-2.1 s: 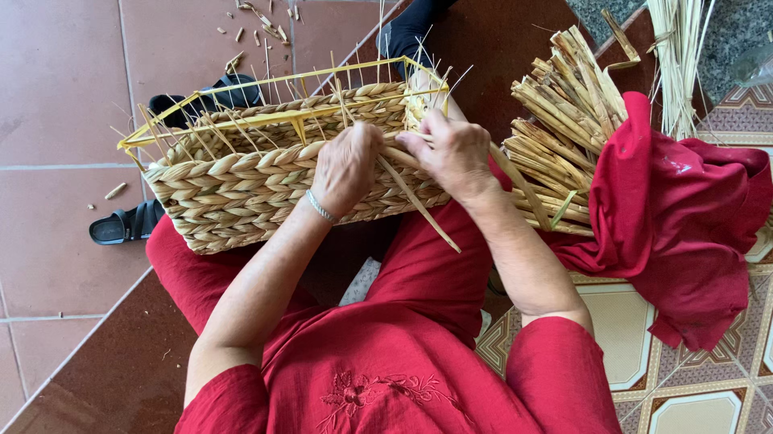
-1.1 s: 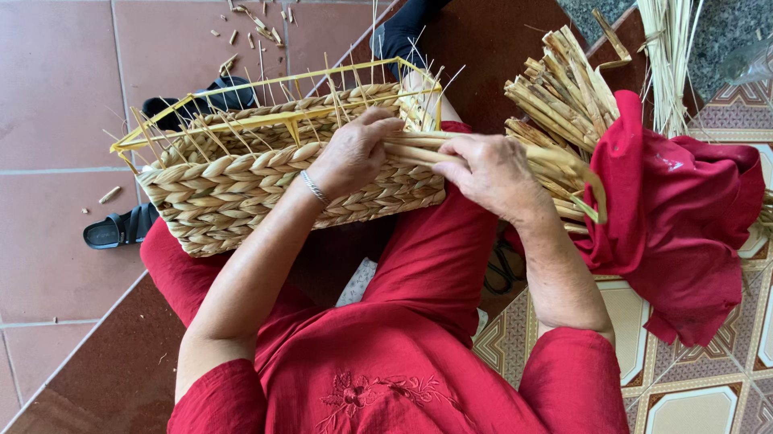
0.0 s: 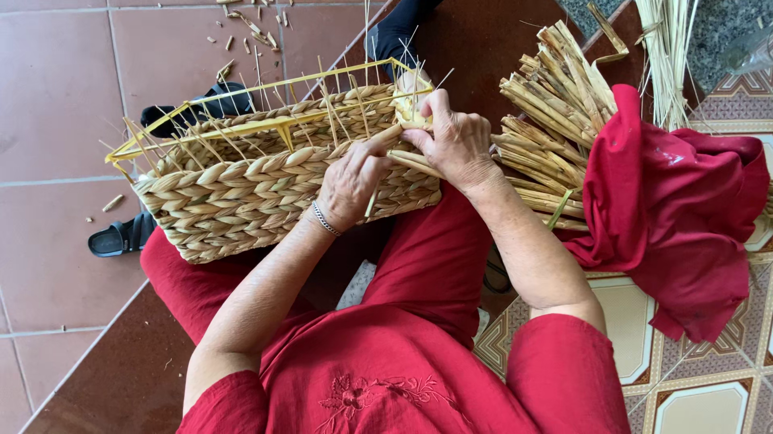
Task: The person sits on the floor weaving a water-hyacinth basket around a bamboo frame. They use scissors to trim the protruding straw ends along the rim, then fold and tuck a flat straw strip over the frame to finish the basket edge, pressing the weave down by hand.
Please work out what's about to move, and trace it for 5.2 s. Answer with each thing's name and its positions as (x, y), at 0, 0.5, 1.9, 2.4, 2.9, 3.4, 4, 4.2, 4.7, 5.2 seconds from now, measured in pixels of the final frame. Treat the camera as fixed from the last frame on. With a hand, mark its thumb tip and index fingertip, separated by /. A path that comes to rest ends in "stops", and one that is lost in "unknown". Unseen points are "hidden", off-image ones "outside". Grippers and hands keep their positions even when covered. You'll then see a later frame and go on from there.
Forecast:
flat straw weaving strands: (408, 151) (416, 153) (427, 135) (436, 136) (430, 147) (441, 143) (449, 111) (431, 117) (432, 125) (433, 135)
left hand: (384, 169)/(386, 161) (393, 125)/(385, 112) (416, 171)/(417, 141) (405, 145)/(399, 135) (394, 127)/(388, 123) (397, 123)/(408, 96) (420, 122)/(413, 111) (412, 121)/(402, 100) (417, 149)/(413, 117) (336, 172)/(352, 154)
right hand: (400, 129)/(426, 109) (432, 142)/(440, 135) (433, 107)/(449, 103) (426, 130)/(434, 114) (419, 140)/(438, 137) (438, 188)/(443, 164) (460, 116)/(458, 112) (443, 119)/(438, 110) (426, 103)/(433, 96) (439, 93)/(449, 92)

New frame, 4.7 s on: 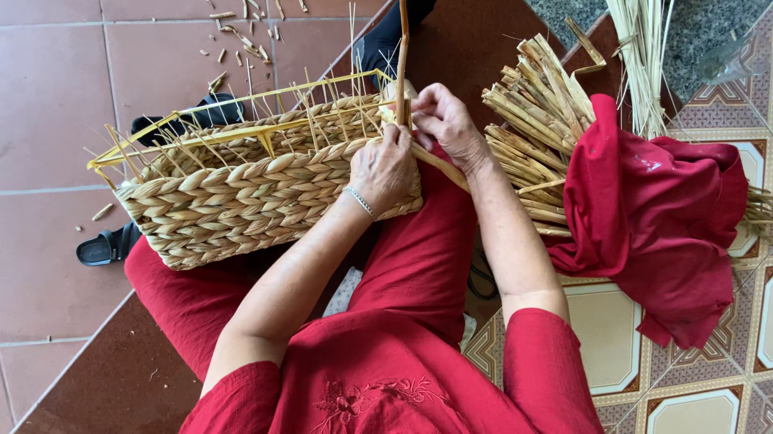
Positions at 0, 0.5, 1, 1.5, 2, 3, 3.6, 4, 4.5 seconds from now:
woven water-hyacinth basket: (263, 174) (266, 172) (295, 167) (291, 174) (261, 172) (250, 159) (257, 158) (252, 152) (251, 150)
black-handled scissors: (481, 275) (481, 275) (481, 275) (481, 275) (481, 275) (486, 280) (539, 248) (459, 153) (410, 133)
flat straw weaving strands: (411, 133) (412, 142) (425, 141) (426, 154) (401, 110) stops
left hand: (405, 157)/(401, 126) (323, 180)/(338, 162) (155, 194)/(160, 182) (152, 206)/(168, 194) (117, 220)/(133, 208) (96, 160)/(120, 164) (240, 171)/(243, 161) (334, 119)/(337, 111) (325, 111)/(322, 121)
right hand: (412, 112)/(419, 105) (425, 103)/(436, 102) (450, 99)/(451, 92) (493, 81)/(471, 102) (538, 132)/(527, 135) (496, 290)/(501, 272) (517, 272)/(543, 238) (445, 188)/(464, 139) (418, 164)/(403, 117)

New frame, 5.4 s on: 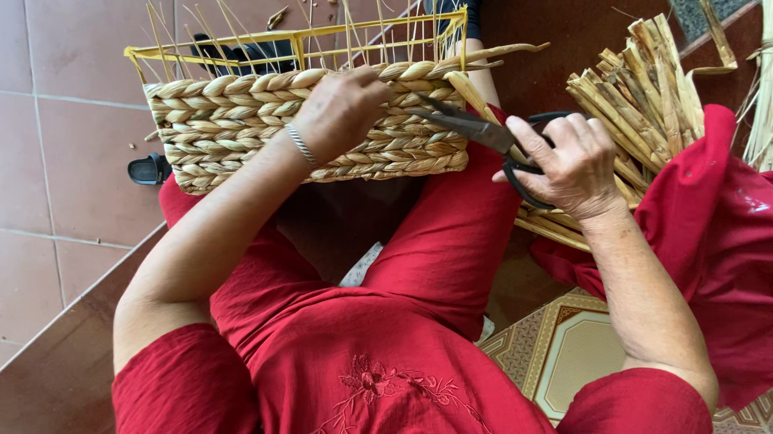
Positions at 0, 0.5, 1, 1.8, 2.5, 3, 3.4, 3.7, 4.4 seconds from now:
woven water-hyacinth basket: (304, 106) (305, 106) (314, 108) (356, 98) (373, 104) (360, 100) (377, 98) (372, 100) (358, 98)
black-handled scissors: (501, 139) (459, 134) (466, 133) (555, 74) (555, 79) (553, 64) (425, 134) (381, 136) (382, 133)
left hand: (383, 102)/(383, 99) (371, 98)/(377, 100) (367, 71)/(375, 69) (235, 173)/(235, 168) (260, 150)/(242, 125) (274, 153)/(244, 130) (322, 140)/(322, 122) (293, 117)/(294, 120) (230, 101)/(229, 93)
right hand: (496, 175)/(512, 120) (464, 164)/(462, 111) (467, 170)/(480, 112) (550, 103)/(582, 72) (552, 84)/(593, 55) (543, 103)/(610, 57) (456, 170)/(462, 112) (424, 162)/(410, 115) (418, 160)/(410, 109)

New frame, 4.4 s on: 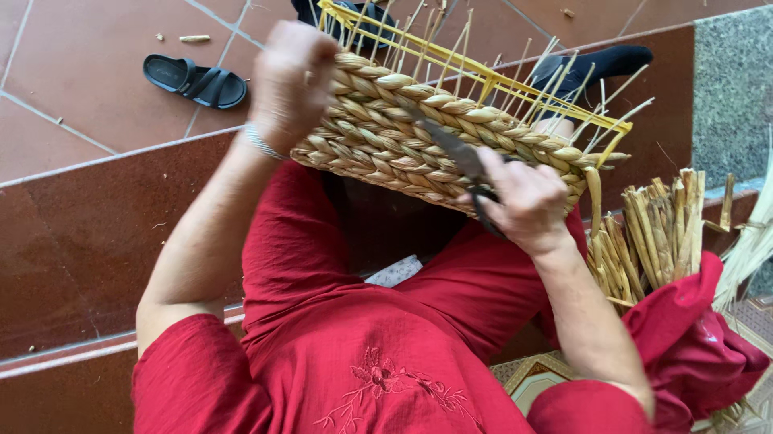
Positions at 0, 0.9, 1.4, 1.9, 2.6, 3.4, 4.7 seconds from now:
woven water-hyacinth basket: (449, 121) (415, 129) (407, 118) (405, 131) (401, 155) (396, 164) (400, 165)
black-handled scissors: (471, 166) (626, 167) (545, 210) (596, 234) (491, 239) (475, 248) (461, 243)
left hand: (325, 61)/(332, 55) (271, 76)/(275, 74) (285, 180)/(278, 157) (284, 165)/(277, 136) (420, 214)/(419, 211) (427, 214)/(425, 212) (401, 194)/(403, 194)
right hand: (468, 195)/(488, 152) (614, 184)/(609, 161) (539, 222)/(535, 211) (596, 255)/(578, 229) (483, 273)/(501, 231) (476, 272)/(489, 244) (463, 267)/(470, 240)

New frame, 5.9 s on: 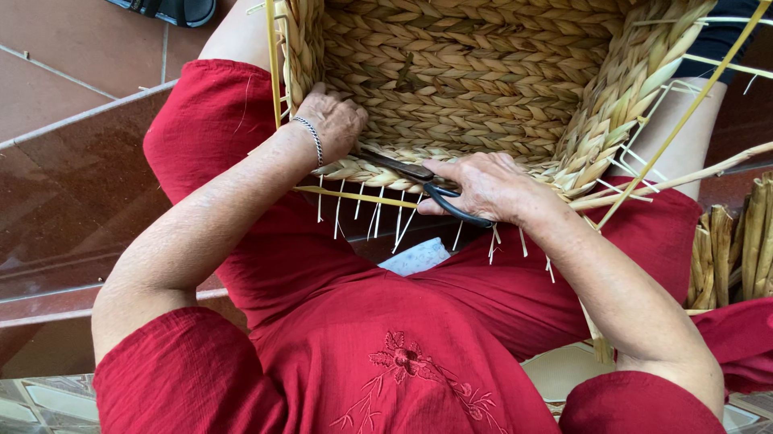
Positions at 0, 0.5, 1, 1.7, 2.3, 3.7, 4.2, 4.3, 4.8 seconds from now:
woven water-hyacinth basket: (465, 84) (474, 77) (470, 69) (431, 70) (423, 71) (424, 79) stops
black-handled scissors: (420, 176) (422, 179) (418, 175) (603, 166) (710, 101) (726, 78) (692, 83) (682, 77) (672, 74)
left hand: (350, 130)/(357, 118) (354, 130)/(364, 117) (356, 127)/(369, 114) (419, 112)/(413, 123) outside (611, 39)/(615, 33) (634, 35)/(630, 34) (634, 33)/(630, 33) (626, 30)/(629, 29)
right hand: (421, 211)/(422, 165) (422, 208)/(428, 172) (413, 201)/(413, 169) (581, 205)/(596, 152) (669, 166)/(743, 103) (728, 148)/outside (741, 105)/(753, 90) (734, 100)/(747, 89) (720, 123)/(737, 99)

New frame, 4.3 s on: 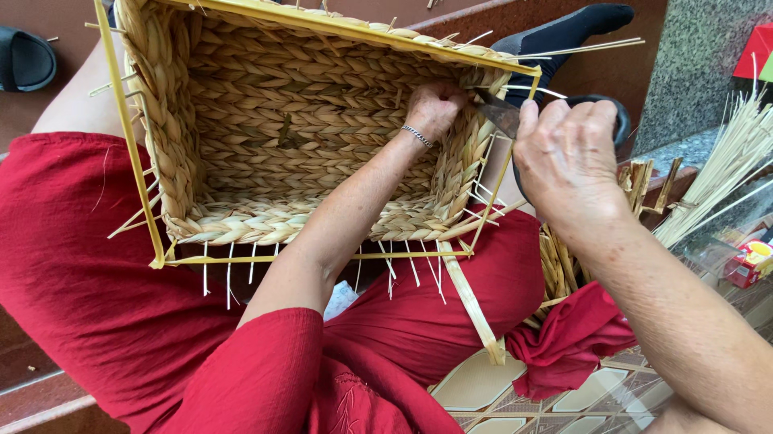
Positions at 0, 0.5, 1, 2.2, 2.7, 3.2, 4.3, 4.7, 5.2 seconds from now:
black-handled scissors: (510, 121) (505, 117) (524, 182) (649, 131) (527, 179) (511, 104) (491, 101) stops
left hand: (475, 85)/(473, 85) (470, 83)/(472, 82) (447, 104)/(452, 98) (451, 90)/(452, 68) (435, 53)/(440, 54) (442, 53)/(449, 44) (440, 58)/(448, 50) (443, 69)/(443, 40) (440, 70)/(442, 55)
right hand: (545, 136)/(551, 128) (542, 152)/(549, 134) (532, 219)/(549, 175) (607, 149)/(650, 128) (524, 219)/(534, 181) (479, 118)/(529, 124) (456, 109)/(515, 110) (465, 108)/(511, 113) (455, 108)/(506, 115)

